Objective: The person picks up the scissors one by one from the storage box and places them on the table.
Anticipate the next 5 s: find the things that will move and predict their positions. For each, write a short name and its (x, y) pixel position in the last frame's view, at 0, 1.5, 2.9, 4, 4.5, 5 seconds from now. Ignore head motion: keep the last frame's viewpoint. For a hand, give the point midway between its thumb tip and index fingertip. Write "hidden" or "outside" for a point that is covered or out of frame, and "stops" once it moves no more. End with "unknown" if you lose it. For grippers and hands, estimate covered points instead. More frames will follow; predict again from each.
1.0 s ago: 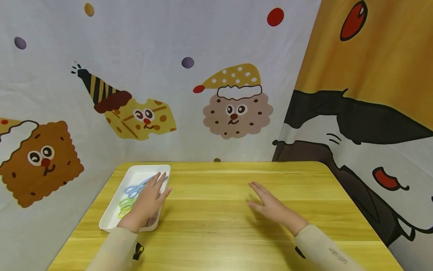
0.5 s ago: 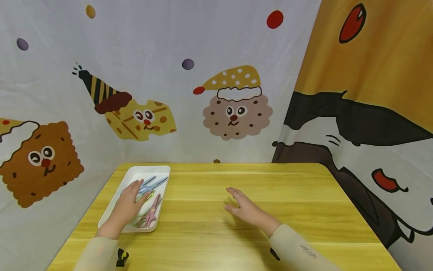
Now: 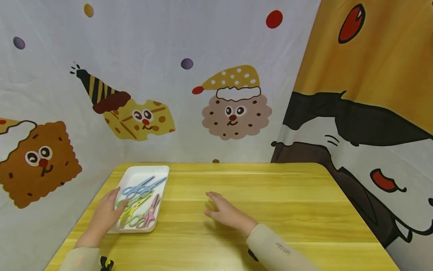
white plastic tray: (136, 198) (136, 198) (139, 198) (153, 198) (162, 198) (171, 198)
left hand: (123, 196) (103, 208) (107, 210) (124, 211) (133, 210) (144, 209)
right hand: (206, 202) (158, 211) (162, 212) (178, 211) (187, 212) (197, 212)

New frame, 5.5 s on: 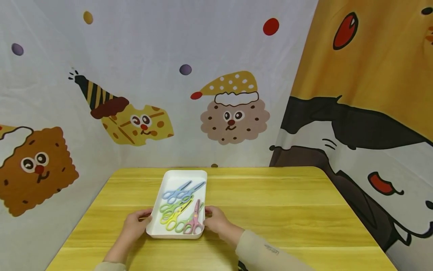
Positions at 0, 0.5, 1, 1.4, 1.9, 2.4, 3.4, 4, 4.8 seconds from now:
white plastic tray: (179, 203) (185, 203) (191, 203) (197, 203) (205, 203) (213, 204) (223, 204) stops
left hand: (151, 215) (158, 215) (164, 215) (171, 215) (179, 215) (188, 215) (198, 215) (199, 215) (216, 196)
right hand: (204, 218) (211, 218) (217, 218) (224, 218) (232, 218) (240, 218) (250, 218) stops

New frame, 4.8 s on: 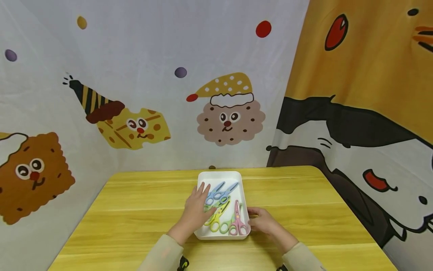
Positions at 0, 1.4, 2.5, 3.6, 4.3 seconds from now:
blue scissors: (227, 193) (227, 193) (227, 193) (223, 191) (216, 188)
left hand: (213, 197) (228, 194) (228, 203) (223, 200) (216, 196)

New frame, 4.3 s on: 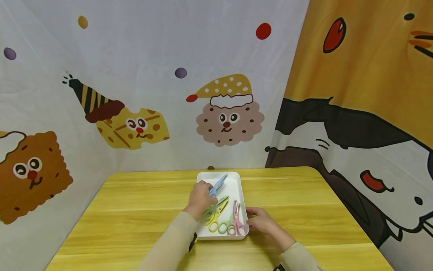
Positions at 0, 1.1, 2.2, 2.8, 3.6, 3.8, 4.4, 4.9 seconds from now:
blue scissors: (215, 188) (196, 183) (182, 188) (183, 192) stops
left hand: (215, 196) (197, 190) (183, 195) (183, 201) (182, 202) (182, 202) (182, 202) (184, 197)

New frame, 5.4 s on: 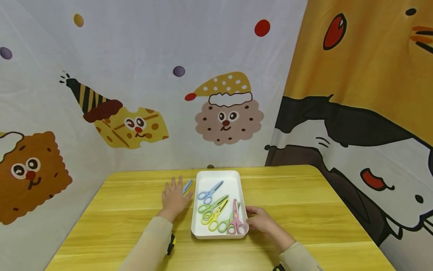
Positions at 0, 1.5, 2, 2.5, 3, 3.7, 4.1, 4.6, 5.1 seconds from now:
left hand: (187, 184) (218, 191) (218, 192) (215, 196) (215, 198) (215, 198) (215, 199) (214, 200) (213, 197)

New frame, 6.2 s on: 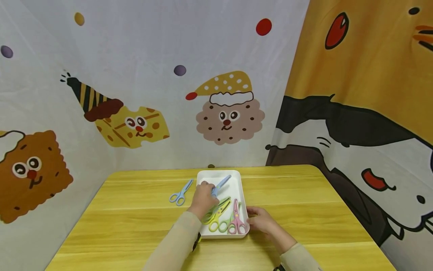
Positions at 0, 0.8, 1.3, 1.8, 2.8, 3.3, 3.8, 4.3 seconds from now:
blue scissors: (217, 188) (209, 181) (203, 179) (190, 179) (167, 185) (165, 188) (164, 191) (163, 193)
left hand: (217, 196) (211, 188) (204, 185) (191, 186) (167, 191) (164, 195) (162, 199) (162, 200)

